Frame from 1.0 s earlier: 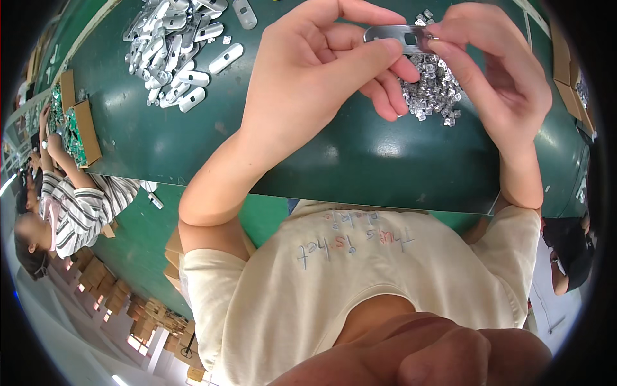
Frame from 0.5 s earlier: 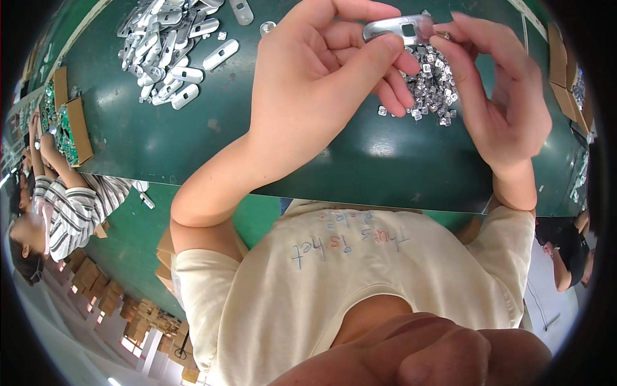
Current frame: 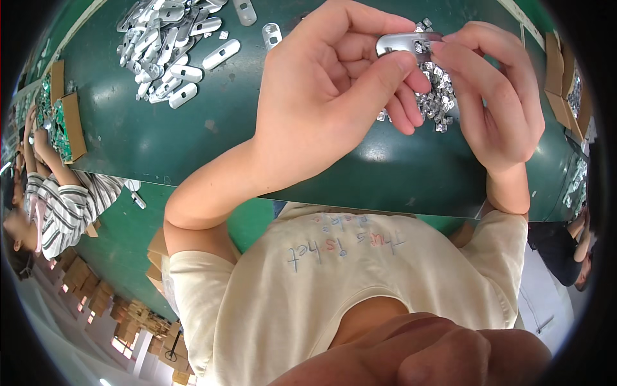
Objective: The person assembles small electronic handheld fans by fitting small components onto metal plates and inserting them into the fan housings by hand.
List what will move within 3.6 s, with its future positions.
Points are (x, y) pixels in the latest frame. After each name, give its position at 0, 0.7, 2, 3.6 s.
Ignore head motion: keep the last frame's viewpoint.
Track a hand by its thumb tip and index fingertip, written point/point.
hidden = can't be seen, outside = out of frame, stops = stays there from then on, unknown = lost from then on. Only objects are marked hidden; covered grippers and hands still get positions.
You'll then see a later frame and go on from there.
silver oblong metal plate: (409, 46) (398, 45) (386, 46) hidden
left hand: (408, 65)/(413, 32) (396, 66)/(394, 25) (416, 71)/(411, 30) (331, 62)/(319, 40)
right hand: (451, 59)/(447, 41) (431, 72)/(437, 51) (459, 80)/(471, 38) outside

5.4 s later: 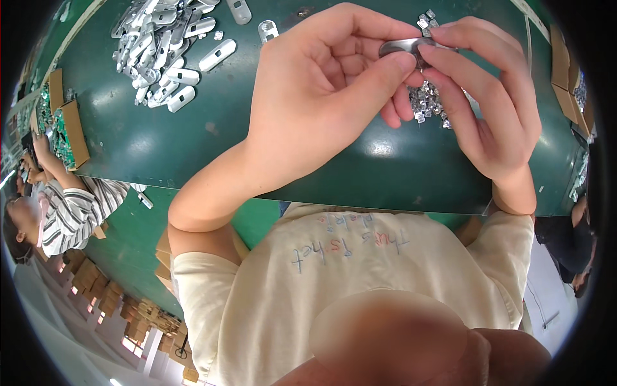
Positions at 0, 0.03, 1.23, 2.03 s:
silver oblong metal plate: (409, 51) (410, 52) (413, 56) (358, 10)
small square silver button: hidden hidden (423, 55) (370, 9)
left hand: (396, 63)/(410, 36) (398, 64)/(411, 37) (394, 63)/(406, 39) (360, 27)/outside
right hand: (439, 71)/(438, 47) (438, 71)/(438, 47) (451, 77)/(447, 46) unknown

